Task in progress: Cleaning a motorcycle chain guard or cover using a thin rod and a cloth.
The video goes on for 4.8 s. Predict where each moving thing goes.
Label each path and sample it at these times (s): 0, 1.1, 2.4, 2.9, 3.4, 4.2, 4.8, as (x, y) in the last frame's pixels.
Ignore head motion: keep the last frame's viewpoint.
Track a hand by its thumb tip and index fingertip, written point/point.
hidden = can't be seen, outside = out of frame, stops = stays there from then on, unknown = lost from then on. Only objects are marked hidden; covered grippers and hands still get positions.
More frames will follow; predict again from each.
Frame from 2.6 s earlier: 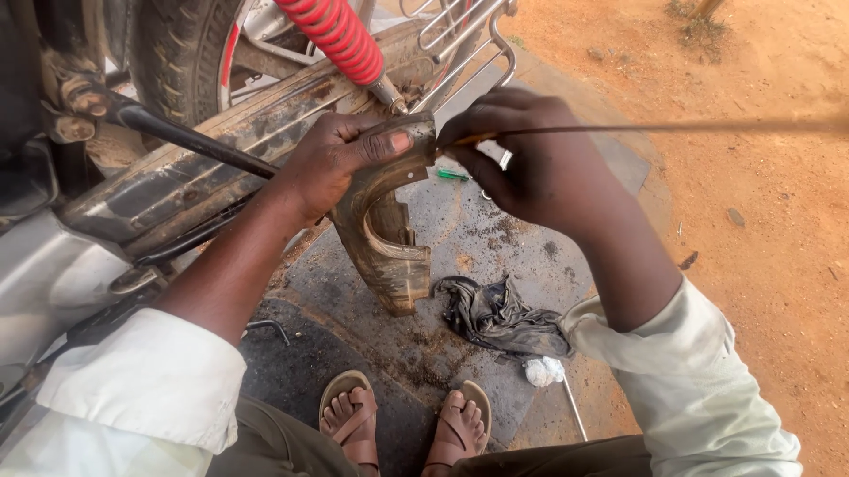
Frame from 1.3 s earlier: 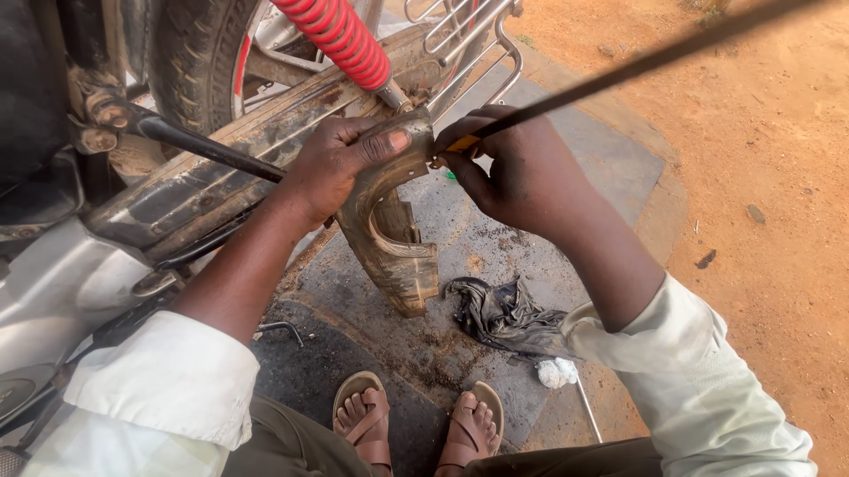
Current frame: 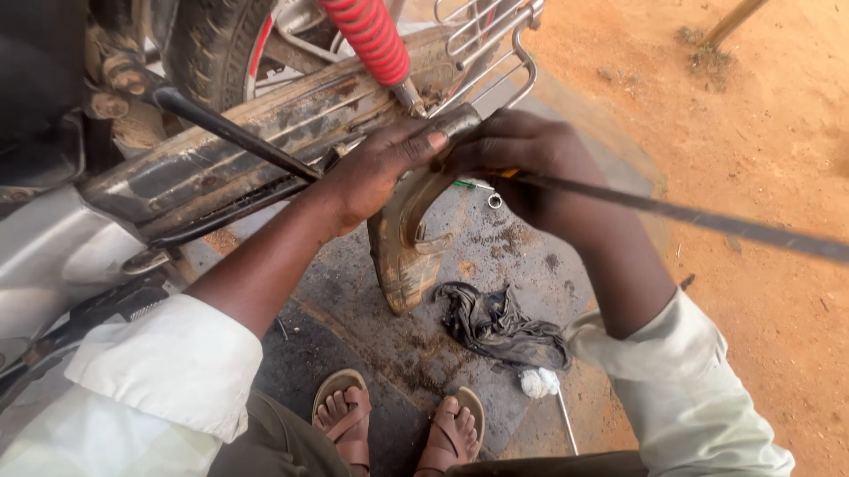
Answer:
dirty metal chain guard: (398, 223) (410, 218) (427, 222) (419, 205) (403, 196) (390, 190) (391, 178)
thin hacksaw blade with orange end: (643, 204) (669, 209) (571, 78) (572, 88) (527, 179) (475, 283) (473, 284)
left hand: (440, 133)/(461, 129) (443, 136)/(460, 129) (463, 144)/(466, 120) (444, 131)/(418, 85) (417, 111)/(368, 81) (383, 105)/(338, 93) (384, 110)/(324, 43)
right hand: (473, 158)/(462, 147) (447, 193)/(433, 187) (505, 134)/(505, 133) (461, 179)/(460, 174) (437, 203)/(429, 193) (433, 194)/(440, 180) (427, 190)/(428, 179)

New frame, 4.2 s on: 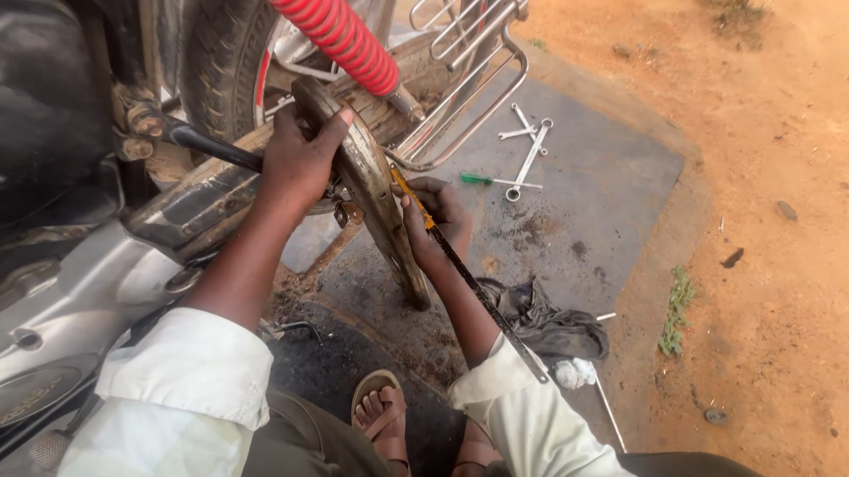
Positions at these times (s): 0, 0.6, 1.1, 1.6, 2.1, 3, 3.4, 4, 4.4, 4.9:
thin hacksaw blade with orange end: (464, 273) (459, 274) (455, 267) (477, 250) (437, 265) (484, 26) (511, 37) (481, 47) (481, 60) (512, 74)
left hand: (350, 113)/(312, 108) (353, 117)/(290, 64) (350, 116)/(290, 64) (347, 116)/(287, 63) (346, 114)/(280, 61) (365, 142)/(323, 68) (378, 155)/(383, 86) (399, 141)/(402, 85) (399, 125)/(371, 69) (397, 114)/(354, 61)
right hand: (412, 191)/(418, 177) (405, 188)/(402, 177) (401, 172)/(397, 166) (397, 167)/(394, 158) (383, 165)/(376, 149) (413, 81)/(424, 83) (437, 102)/(445, 97) (425, 124)/(436, 111) (413, 160)/(409, 149) (406, 167)/(403, 160)

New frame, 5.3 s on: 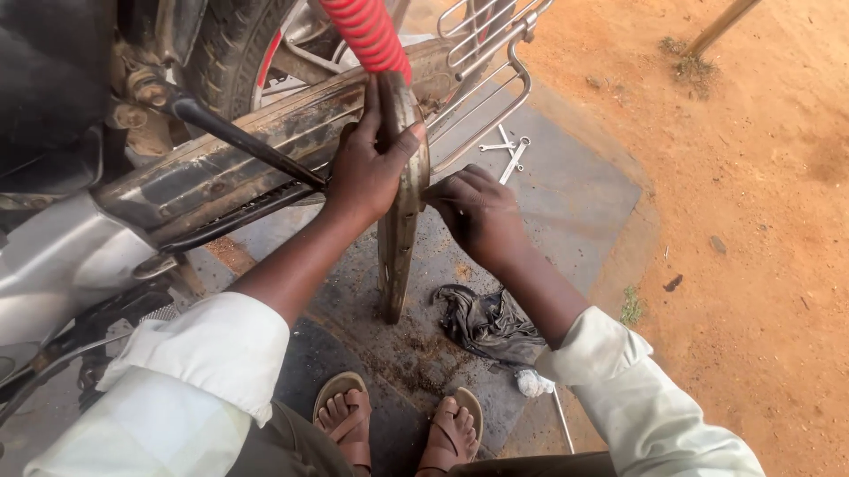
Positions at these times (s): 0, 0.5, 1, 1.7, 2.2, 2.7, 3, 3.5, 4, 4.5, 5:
dirty metal chain guard: (403, 201) (410, 200) (408, 201) (407, 201) (397, 200) (387, 206) (401, 203) (396, 206) (395, 202) stops
thin hacksaw blade with orange end: (491, 203) (595, 190) (607, 207) (578, 128) (521, 271) (505, 291) (500, 292) (485, 334) (495, 305) (486, 293) (482, 308)
left hand: (426, 131)/(375, 71) (423, 136)/(381, 84) (419, 141)/(372, 92) (422, 140)/(371, 84) (406, 142)/(358, 82) (383, 145)/(369, 90) (401, 143)/(378, 87) (399, 144)/(375, 104) (404, 145)/(375, 104) (404, 137)/(359, 96) (399, 131)/(349, 94)
right hand: (429, 201)/(428, 193) (445, 182)/(453, 181) (449, 182)/(463, 183) (442, 187)/(457, 184) (431, 231)/(441, 233) (419, 236)/(427, 242) (423, 237)/(427, 242) (419, 248)/(425, 249) (424, 237)/(430, 239) (432, 221)/(437, 224) (427, 220)/(433, 225)

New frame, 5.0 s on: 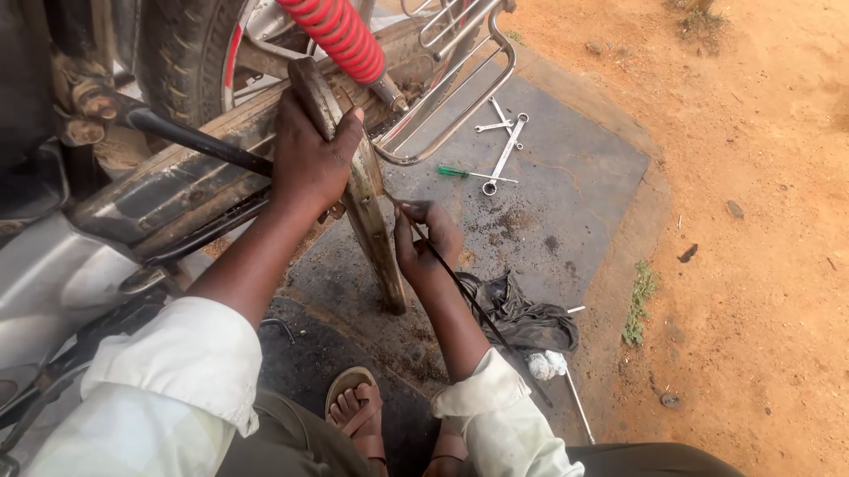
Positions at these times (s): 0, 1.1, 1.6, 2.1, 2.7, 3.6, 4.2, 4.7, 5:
dirty metal chain guard: (362, 188) (361, 191) (359, 189) (377, 250) (377, 227) (372, 236) (367, 239) (362, 215) (365, 235)
thin hacksaw blade with orange end: (464, 291) (511, 230) (531, 172) (661, 176) (618, 154) (562, 125) (563, 137) (545, 144) (519, 185)
left hand: (359, 116)/(304, 82) (353, 117)/(297, 86) (361, 130)/(305, 81) (364, 187)/(386, 154) (336, 81)/(345, 134) (360, 67)/(352, 118) (372, 83)/(369, 117) (373, 87)/(368, 111) (373, 90)/(367, 125)
right hand: (400, 206)/(406, 210) (389, 200)/(396, 202) (423, 194)/(429, 193) (550, 144)/(550, 142) (502, 146)/(496, 144) (454, 144)/(430, 127) (477, 153)/(435, 136) (446, 163)/(420, 145) (431, 188)/(405, 165)

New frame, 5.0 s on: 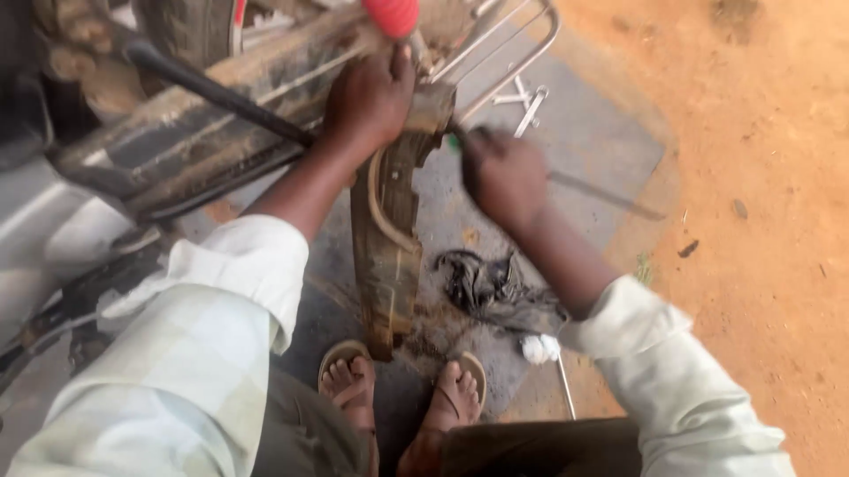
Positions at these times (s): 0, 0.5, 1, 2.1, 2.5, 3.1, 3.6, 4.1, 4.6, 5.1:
dirty metal chain guard: (389, 219) (401, 229) (398, 228) (399, 224) (399, 231) (399, 240) (397, 232) (399, 239) (399, 236) (417, 219)
thin hacksaw blade with orange end: (557, 178) (533, 206) hidden (598, 144) (601, 123) (586, 157) (580, 149) (600, 165) (594, 173) (630, 202)
left hand: (410, 64)/(398, 102) (414, 56)/(402, 91) (402, 75)/(387, 109) (398, 78)/(382, 112) (396, 77)/(382, 112) (400, 75)/(383, 109) (402, 72)/(385, 105) (400, 71)/(383, 104) (399, 76)/(382, 111) (399, 66)/(386, 99)
right hand: (462, 175)/(437, 148) (453, 174)/(436, 152) (450, 185)/(442, 165) (497, 133)/(482, 111) (484, 129)/(473, 123) (473, 147)/(457, 139) (483, 141)/(461, 132) (489, 140)/(479, 132) (486, 154)/(475, 148) (516, 153)/(482, 140)

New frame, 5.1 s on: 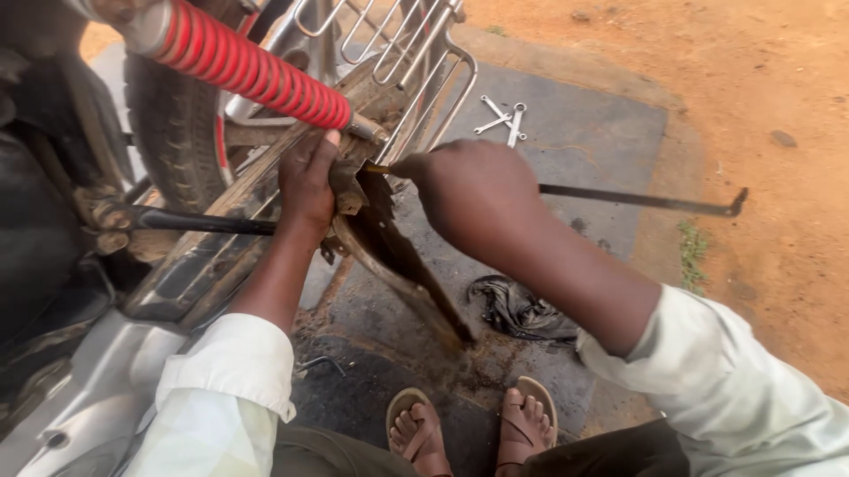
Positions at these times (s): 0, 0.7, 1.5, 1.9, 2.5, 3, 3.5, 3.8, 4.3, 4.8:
dirty metal chain guard: (391, 258) (417, 216) (409, 222) (414, 223) (414, 228) (408, 223) (405, 220) (407, 221) (402, 220) (375, 211)
thin hacksaw blade with orange end: (550, 189) (475, 249) (454, 276) (467, 284) hidden hidden (503, 223) (492, 222) (489, 237) (487, 228)
left hand: (330, 139)/(333, 167) (279, 134)/(323, 177) (297, 135)/(320, 175) (305, 129)/(324, 169) (297, 127)/(320, 168) (296, 128)/(318, 169) (297, 127)/(320, 170) (296, 131)/(318, 173) (294, 126)/(311, 166) (282, 112)/(296, 140)
right hand: (428, 181)/(400, 179) (389, 233)/(383, 224) (386, 245)/(374, 227) (393, 242)/(378, 219) (417, 253)/(384, 209) (405, 239)/(382, 219) (403, 230)/(380, 216) (400, 235)/(383, 226) (390, 235)/(361, 218) (402, 207)/(389, 181)

